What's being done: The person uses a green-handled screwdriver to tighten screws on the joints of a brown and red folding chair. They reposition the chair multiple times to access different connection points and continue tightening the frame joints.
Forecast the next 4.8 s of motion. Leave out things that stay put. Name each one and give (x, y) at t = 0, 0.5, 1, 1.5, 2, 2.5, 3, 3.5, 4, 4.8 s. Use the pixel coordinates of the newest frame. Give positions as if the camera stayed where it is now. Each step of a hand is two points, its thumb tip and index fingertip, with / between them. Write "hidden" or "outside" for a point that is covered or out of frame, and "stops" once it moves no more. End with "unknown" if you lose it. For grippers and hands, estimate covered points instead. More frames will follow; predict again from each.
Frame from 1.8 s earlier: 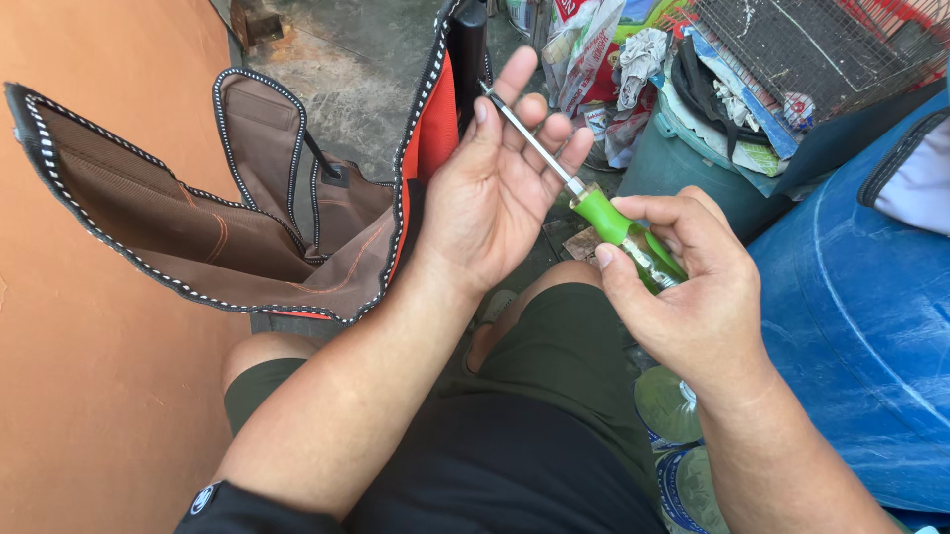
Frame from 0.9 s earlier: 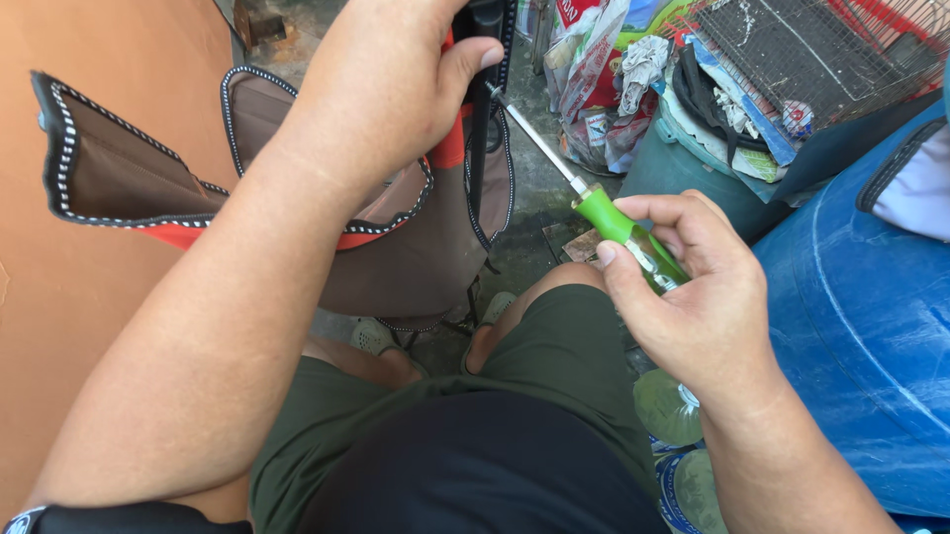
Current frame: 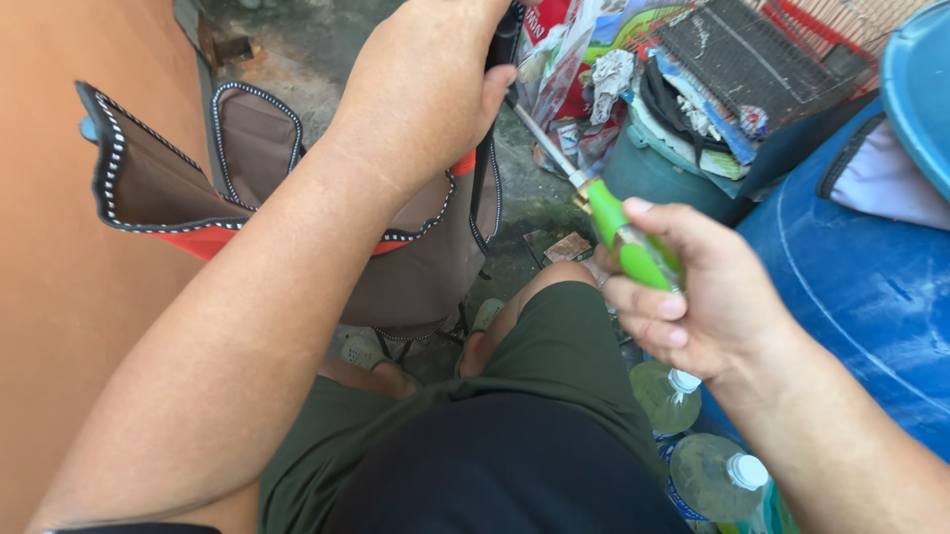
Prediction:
green-handled screwdriver: (601, 205) (610, 199) (605, 202) (617, 194) (621, 187) (621, 193) (621, 193) (628, 182) (621, 201) (613, 205)
brown and red folding chair: (393, 260) (404, 255) (393, 241) (392, 243) (406, 243) (409, 248) (406, 252) (407, 247) (402, 257) (403, 264)
left hand: (509, 76)/outside (510, 91)/outside (505, 78)/outside (516, 87)/(522, 83) (499, 88)/(518, 83) (504, 89)/(518, 90) (508, 66)/(553, 20) (516, 102)/(554, 28) (517, 101)/(554, 23) (508, 86)/(562, 9)
right hand: (631, 225)/(623, 227) (609, 250)/(633, 214) (635, 200)/(598, 254) (631, 210)/(602, 223) (640, 206)/(624, 229) (618, 241)/(636, 219) (613, 247)/(648, 206) (624, 243)/(662, 189) (607, 239)/(639, 203) (633, 222)/(600, 217)

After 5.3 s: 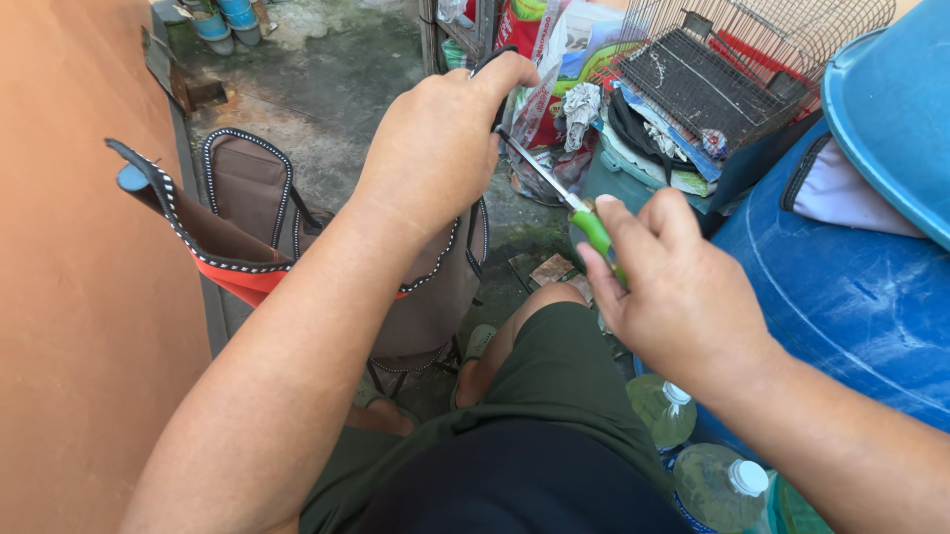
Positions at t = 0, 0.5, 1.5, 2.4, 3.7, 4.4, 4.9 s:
left hand: (488, 137)/(523, 75) (485, 128)/(518, 76) (479, 136)/(507, 88) (497, 144)/(522, 76) (491, 144)/(519, 76) (480, 126)/(508, 82) (482, 131)/(511, 78)
right hand: (590, 265)/(607, 208) (577, 271)/(591, 236) (606, 242)/(585, 234) (586, 264)/(599, 210) (574, 262)/(593, 207) (600, 224)/(564, 248) (582, 258)/(592, 207)

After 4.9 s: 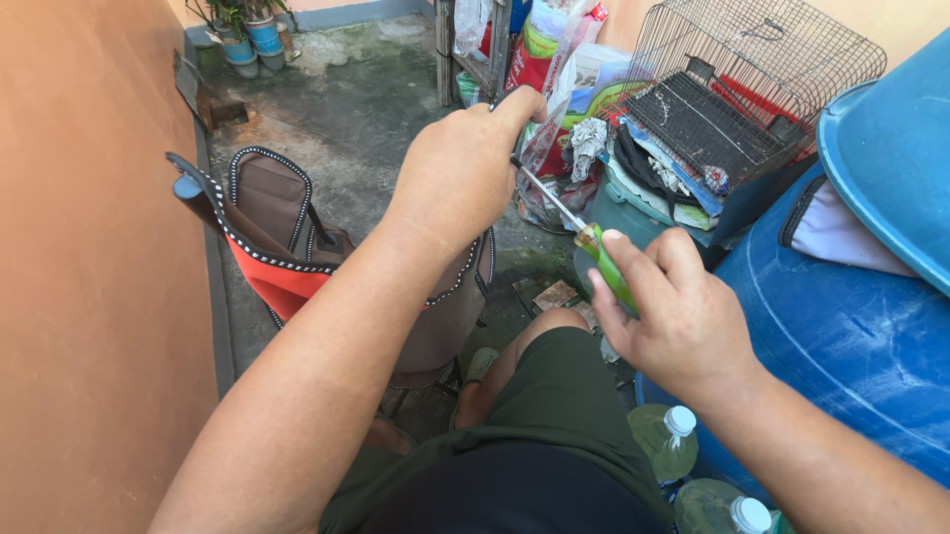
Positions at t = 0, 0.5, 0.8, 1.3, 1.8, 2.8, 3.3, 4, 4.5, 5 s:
green-handled screwdriver: (592, 242) (592, 254) (592, 247) (590, 246) (591, 244) (591, 241) (596, 246) (596, 253) (560, 307) (551, 203)
brown and red folding chair: (423, 323) (430, 324) (426, 321) (417, 328) (421, 326) (420, 323) (420, 321) (416, 327) (361, 308) (361, 308)
left hand: (502, 158)/(532, 112) (504, 159)/(533, 115) (508, 166)/(531, 111) (494, 157)/(527, 116) (499, 160)/(527, 118) (501, 161)/(527, 111) (509, 169)/(535, 107) (510, 177)/(544, 93) (520, 404)/(531, 366) (335, 283)/(99, 239)
right hand: (595, 280)/(606, 232) (611, 259)/(596, 271) (592, 287)/(605, 272) (626, 225)/(608, 256) (596, 290)/(611, 239) (607, 271)/(609, 251) (594, 284)/(611, 247) (595, 298)/(619, 258) (539, 337)/(546, 330) (509, 217)/(528, 174)

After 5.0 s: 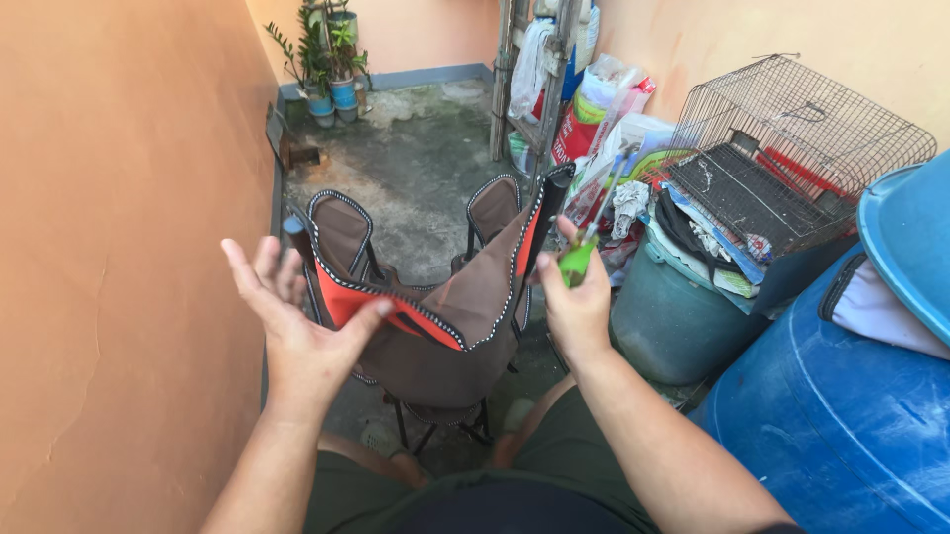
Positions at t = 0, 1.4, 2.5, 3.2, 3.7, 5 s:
green-handled screwdriver: (582, 249) (551, 325) hidden (557, 373) (546, 382) (555, 410)
brown and red folding chair: (430, 319) (430, 319) (470, 251) (466, 287) stops
left hand: (388, 300)/(223, 245) (348, 345)/(263, 299) (506, 265)/(503, 263) (518, 389)/(526, 367) (515, 412)/(520, 398) (481, 332)/(481, 334)
right hand: (542, 259)/(562, 222) (522, 330)/(524, 316) (553, 242)/(548, 250) (552, 376)/(544, 400) (542, 380)/(533, 400) (564, 431)/(555, 411)

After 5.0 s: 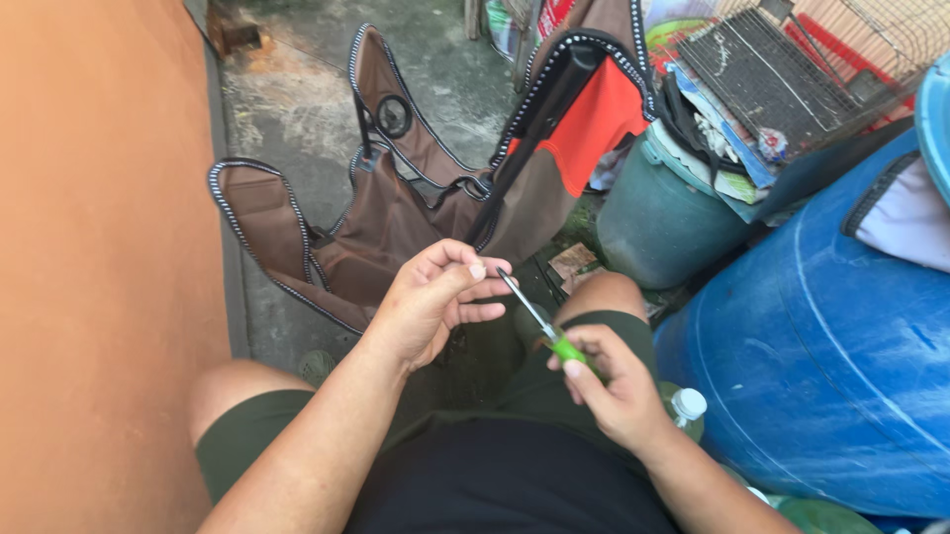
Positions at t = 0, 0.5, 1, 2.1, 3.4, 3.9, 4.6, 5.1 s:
green-handled screwdriver: (561, 344) (583, 347) (589, 338) (585, 275) (572, 265) (530, 247) (391, 177) (327, 176)
brown and red folding chair: (445, 215) (445, 215) (445, 215) (445, 215) (508, 203) (450, 192) (316, 166) (272, 173)
small metal screw: hidden hidden (518, 252) (568, 167) (538, 148) (471, 116) (262, 38) (160, 46)
left hand: (476, 263)/(475, 265) (501, 258)/(504, 261) (514, 251)/(517, 248) (517, 170)/(472, 119) (528, 121)/(508, 37) (425, 112)/(387, 59) (237, 37)/outside (154, 48)/outside
right hand: (571, 367)/(561, 345) (602, 376)/(592, 343) (605, 371)/(600, 335) (587, 308)/(583, 273) (577, 294)/(570, 265) (537, 282)/(530, 250) (397, 216)/(397, 179) (337, 213)/(335, 177)

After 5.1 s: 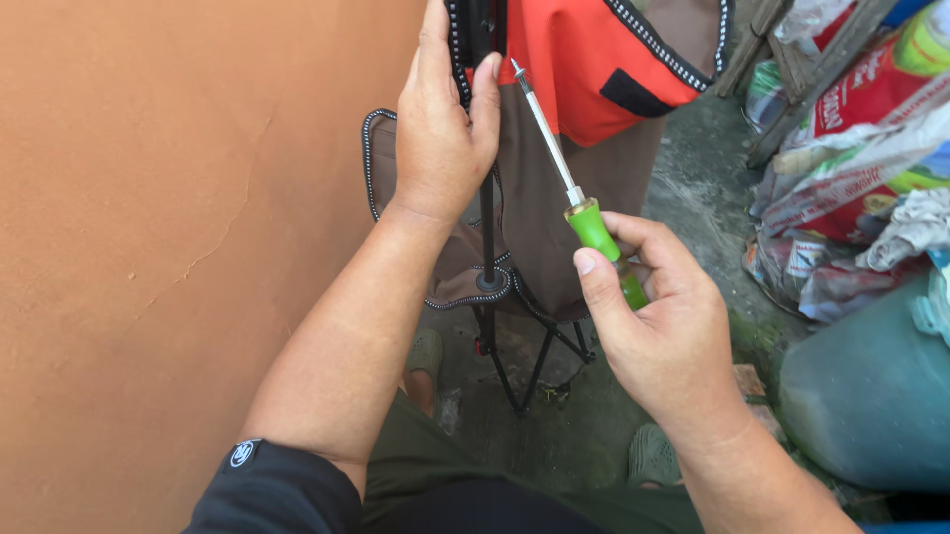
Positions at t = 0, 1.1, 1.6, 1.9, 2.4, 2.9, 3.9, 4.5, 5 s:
green-handled screwdriver: (586, 221) (590, 178) (599, 174) (616, 160) (640, 110) (635, 133) (697, 148) (728, 176) (751, 199)
brown and red folding chair: (527, 193) (531, 200) (535, 195) (537, 195) (545, 202) (548, 202) (562, 205) (569, 217) (580, 226)
small metal screw: (515, 67) (509, 36) (515, 39) (516, 28) (524, 27) (532, 38) (554, 54) (584, 73) (615, 87)
left hand: (492, 60)/outside (510, 66)/outside (513, 68)/outside (515, 66)/outside (526, 66)/outside (531, 65)/outside (549, 77)/outside (578, 81)/(546, 21) (604, 100)/(577, 37)
right hand: (581, 259)/(589, 223) (589, 217)/(602, 180) (600, 214)/(612, 178) (617, 202)/(639, 149) (690, 191)/(663, 105) (649, 194)/(665, 131) (756, 137)/(719, 198) (745, 248)/(822, 207) (796, 246)/(831, 267)

